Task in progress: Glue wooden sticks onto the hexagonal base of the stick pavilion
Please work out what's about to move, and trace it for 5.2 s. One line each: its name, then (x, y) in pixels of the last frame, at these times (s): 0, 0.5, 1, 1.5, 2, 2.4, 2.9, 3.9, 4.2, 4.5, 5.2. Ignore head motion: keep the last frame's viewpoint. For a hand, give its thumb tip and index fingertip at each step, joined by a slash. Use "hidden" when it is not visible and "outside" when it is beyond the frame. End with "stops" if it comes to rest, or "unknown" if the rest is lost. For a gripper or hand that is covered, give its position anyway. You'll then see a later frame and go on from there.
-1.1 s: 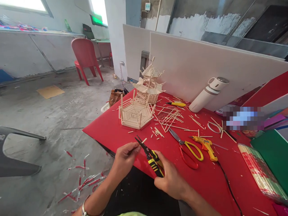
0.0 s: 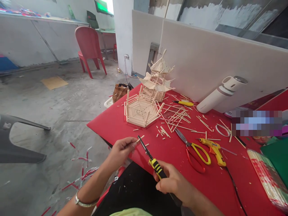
black and yellow snips: (155, 164) (151, 160) (147, 148) (151, 154) (149, 154) (154, 152) (156, 151) (191, 152) (191, 152) (185, 148) (220, 153)
thin wooden stick: (137, 140) (134, 139) (130, 136) (131, 136) (132, 134) (125, 132) (136, 142) (138, 140) (155, 158) (155, 160) (201, 200)
left hand: (139, 143)/(140, 145) (135, 141)/(135, 144) (131, 139)/(131, 144) (132, 139)/(134, 137) (134, 135)/(133, 132) (129, 131)/(128, 131) (141, 137)/(138, 138) (142, 139)/(141, 137) (157, 164)/(153, 159) (155, 166)/(152, 161) (196, 203)/(198, 201)
right hand: (159, 187)/(157, 178) (156, 181)/(148, 170) (154, 161)/(153, 141) (156, 170)/(151, 163) (153, 172)/(144, 161) (157, 168)/(154, 162) (161, 170)/(160, 145) outside (181, 162)/(185, 149) (180, 158)/(187, 144) (216, 148)/(197, 142)

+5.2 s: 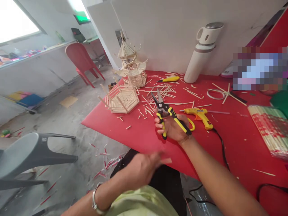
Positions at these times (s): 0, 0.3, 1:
thin wooden stick: (164, 161) (136, 142) (135, 140)
left hand: (158, 163)/(161, 162) (135, 146)/(136, 146) (133, 144)/(133, 147)
right hand: (176, 112)/(160, 113) (171, 109)/(158, 117) (166, 113)/(158, 119)

